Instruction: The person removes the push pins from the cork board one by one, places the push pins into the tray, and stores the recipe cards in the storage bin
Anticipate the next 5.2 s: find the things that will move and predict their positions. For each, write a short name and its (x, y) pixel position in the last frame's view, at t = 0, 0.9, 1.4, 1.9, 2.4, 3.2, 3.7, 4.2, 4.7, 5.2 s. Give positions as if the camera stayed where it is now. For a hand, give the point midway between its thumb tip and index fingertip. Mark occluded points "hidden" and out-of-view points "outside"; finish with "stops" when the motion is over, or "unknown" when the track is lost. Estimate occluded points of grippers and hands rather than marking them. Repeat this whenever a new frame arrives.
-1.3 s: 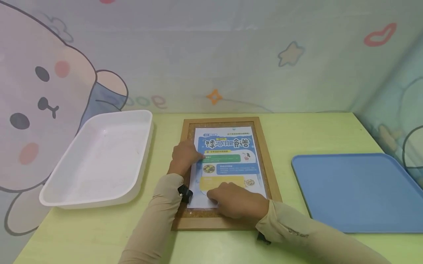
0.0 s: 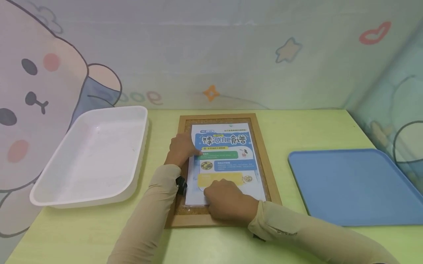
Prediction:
small gold push pin: hidden hidden hidden hidden hidden (219, 203) (262, 184) (295, 176) (319, 178) hidden
right hand: (212, 199) (214, 198) (214, 200) (215, 201) (215, 199) (219, 198) (257, 179) (290, 174) (312, 177) (318, 177)

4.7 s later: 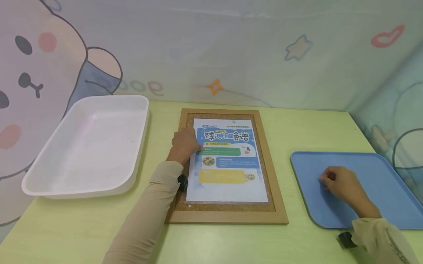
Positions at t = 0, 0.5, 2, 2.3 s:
right hand: (313, 178) (320, 179) (303, 160) (272, 137)

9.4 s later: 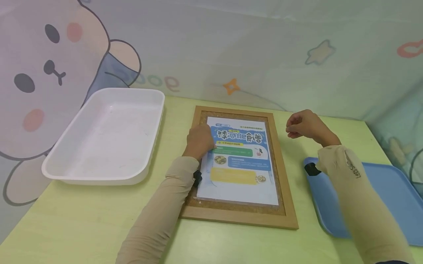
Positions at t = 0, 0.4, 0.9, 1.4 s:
small gold push pin: (288, 132) (308, 143) (334, 162) (342, 181)
right hand: (280, 129) (301, 141) (324, 160) (332, 179)

